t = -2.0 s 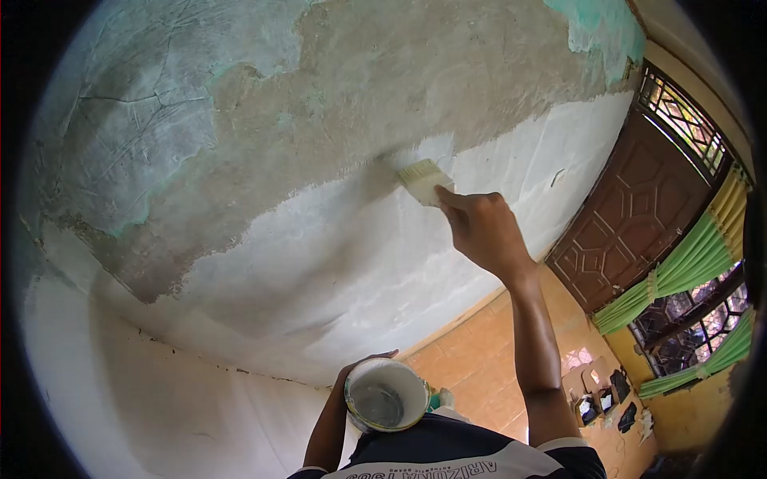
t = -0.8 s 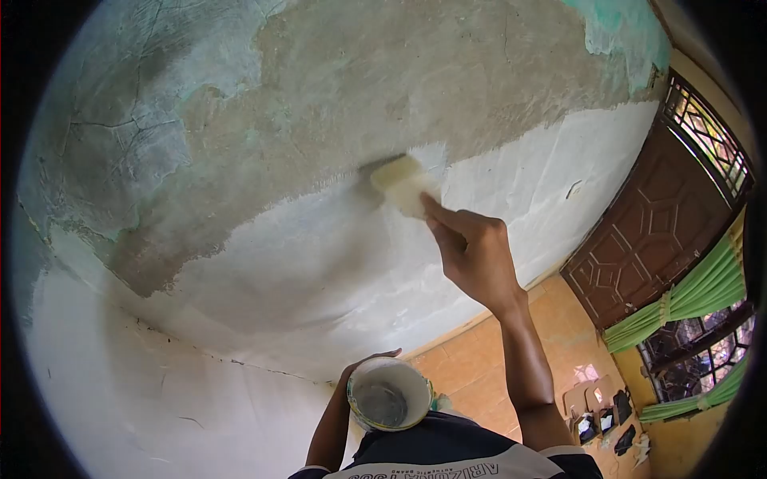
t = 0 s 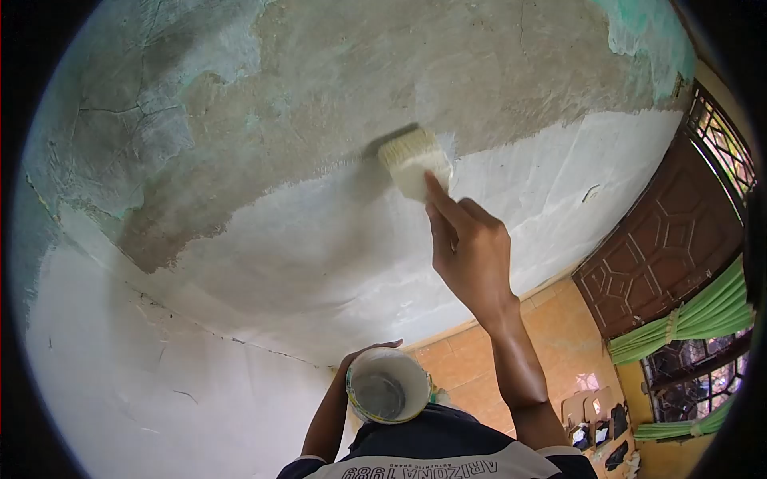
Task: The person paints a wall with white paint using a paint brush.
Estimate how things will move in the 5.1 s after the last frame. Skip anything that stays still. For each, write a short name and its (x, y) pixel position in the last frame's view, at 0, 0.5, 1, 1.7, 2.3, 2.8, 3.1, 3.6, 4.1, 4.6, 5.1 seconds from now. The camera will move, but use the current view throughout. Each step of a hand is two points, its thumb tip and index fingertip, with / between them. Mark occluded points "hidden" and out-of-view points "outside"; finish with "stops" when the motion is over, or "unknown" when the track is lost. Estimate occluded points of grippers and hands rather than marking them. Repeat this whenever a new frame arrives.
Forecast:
paint brush: (418, 168) (420, 175) (395, 340) (358, 398) (343, 399) (354, 395) (360, 395) (345, 397) (356, 396) (351, 398) (336, 413)
small white paint bucket: (388, 386) (387, 388) (373, 393) (363, 409) (361, 414) (362, 416) (362, 416) (360, 416) (359, 417) (355, 419) (365, 422)
left hand: (397, 349)/(399, 352) (398, 348)/(396, 360) (378, 363)/(389, 354) (382, 371)/(388, 380) (383, 369)/(392, 377) (386, 371)/(390, 383) (391, 371)/(390, 388) (385, 375)/(395, 384) (385, 376)/(396, 380) (372, 387)/(391, 389) (384, 379)/(397, 383)
right hand: (431, 222)/(423, 188) (429, 223)/(426, 191) (423, 359)/(409, 340) (369, 417)/(371, 419) (357, 421)/(349, 403) (361, 417)/(363, 414) (363, 418)/(363, 419) (360, 420)/(356, 402) (363, 418)/(363, 416) (362, 411)/(363, 413) (351, 415)/(353, 418)

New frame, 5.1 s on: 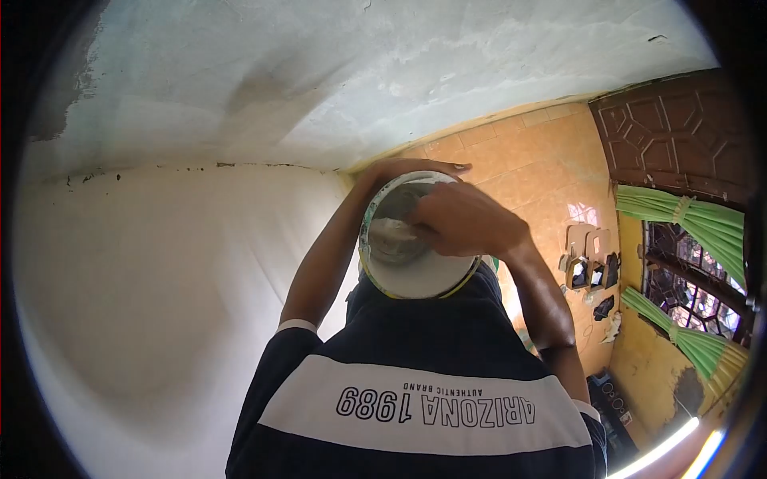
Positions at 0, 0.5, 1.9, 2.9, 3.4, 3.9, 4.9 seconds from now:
paint brush: (399, 230) (403, 211) (411, 214) hidden hidden hidden hidden
small white paint bucket: (418, 235) (415, 235) (409, 227) (469, 196) (470, 182) (470, 177) (464, 175)
left hand: (443, 170)/(454, 177) (460, 172)/(462, 181) (415, 179)/(432, 176) (479, 143)/(481, 134) (480, 132)/(480, 123) (481, 123)/(480, 117) (466, 127)/(471, 112)
right hand: (425, 231)/(426, 234) (435, 231)/(431, 232) (456, 226)/(439, 215) unknown

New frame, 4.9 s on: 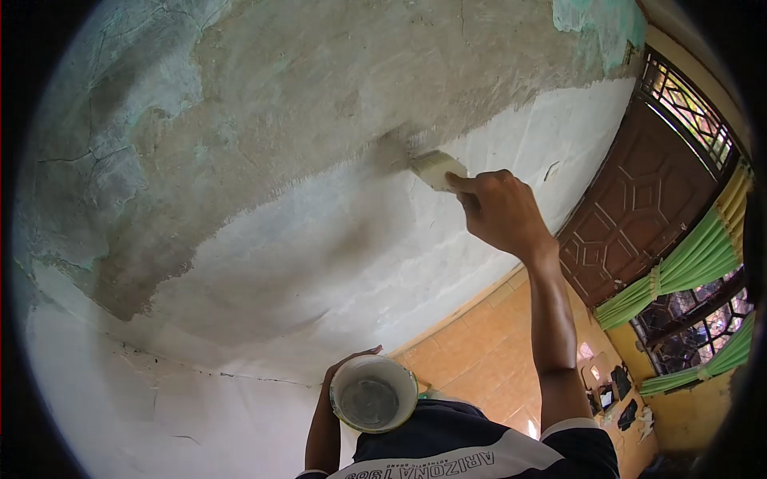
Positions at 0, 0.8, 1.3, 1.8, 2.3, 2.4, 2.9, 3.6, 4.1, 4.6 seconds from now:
paint brush: (440, 171) (442, 165) (439, 175) (441, 143) (444, 139) (441, 154) (438, 165) (437, 159) (434, 158) (445, 169)
small white paint bucket: (374, 394) (377, 397) (376, 399) (377, 397) (377, 395) (377, 395) (378, 397) (380, 399) (382, 398) (387, 403)
right hand: (469, 194)/(453, 178) (469, 188)/(452, 174) (466, 198)/(450, 183) (472, 177)/(458, 156) (471, 179)/(455, 156) (465, 187)/(450, 163) (459, 196)/(446, 174) (455, 195)/(444, 171) (447, 198)/(438, 167) (461, 205)/(453, 177)

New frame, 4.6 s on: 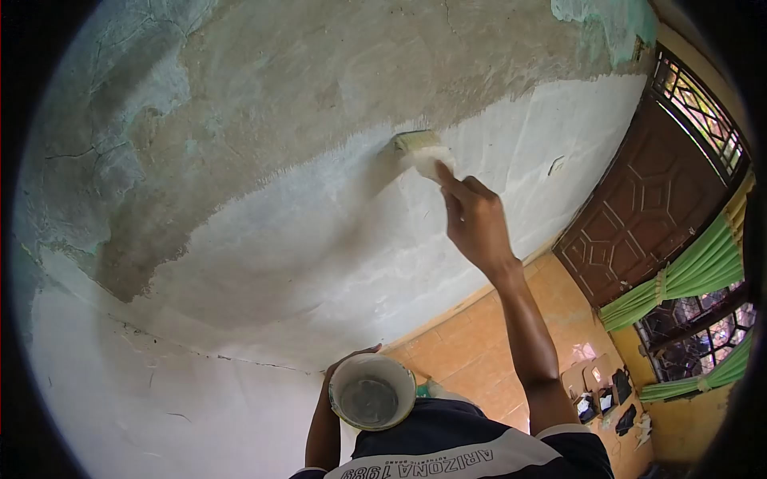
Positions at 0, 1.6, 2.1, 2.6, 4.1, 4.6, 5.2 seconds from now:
paint brush: (430, 158) (431, 154) (421, 165) (434, 168) (414, 133) (411, 131) (461, 148)
small white paint bucket: (373, 392) hidden hidden hidden (377, 369) (380, 372) (378, 376)
right hand: (447, 195)/(438, 166) (453, 181)/(440, 160) (443, 194)/(430, 173) (451, 204)/(460, 172) (436, 173)/(441, 154) (433, 170)/(437, 153) (473, 186)/(482, 154)

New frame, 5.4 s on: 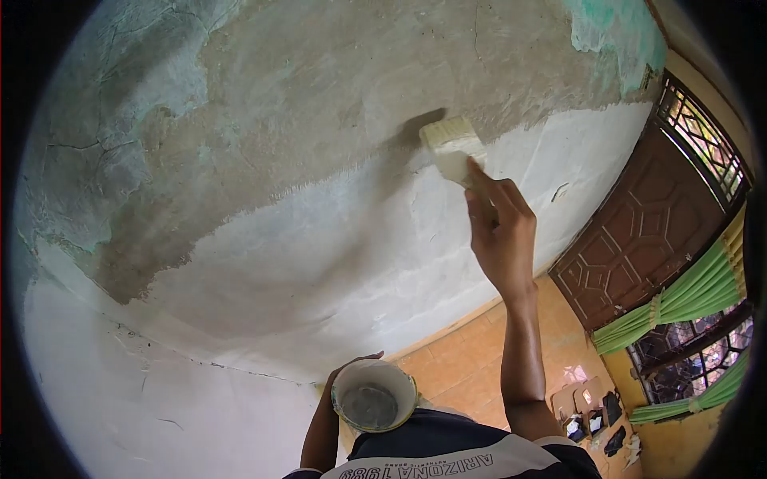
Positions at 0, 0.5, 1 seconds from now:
paint brush: (457, 153) (444, 157) (437, 190)
right hand: (472, 197)/(472, 164) (464, 199)/(455, 171) (458, 218)/(448, 195)

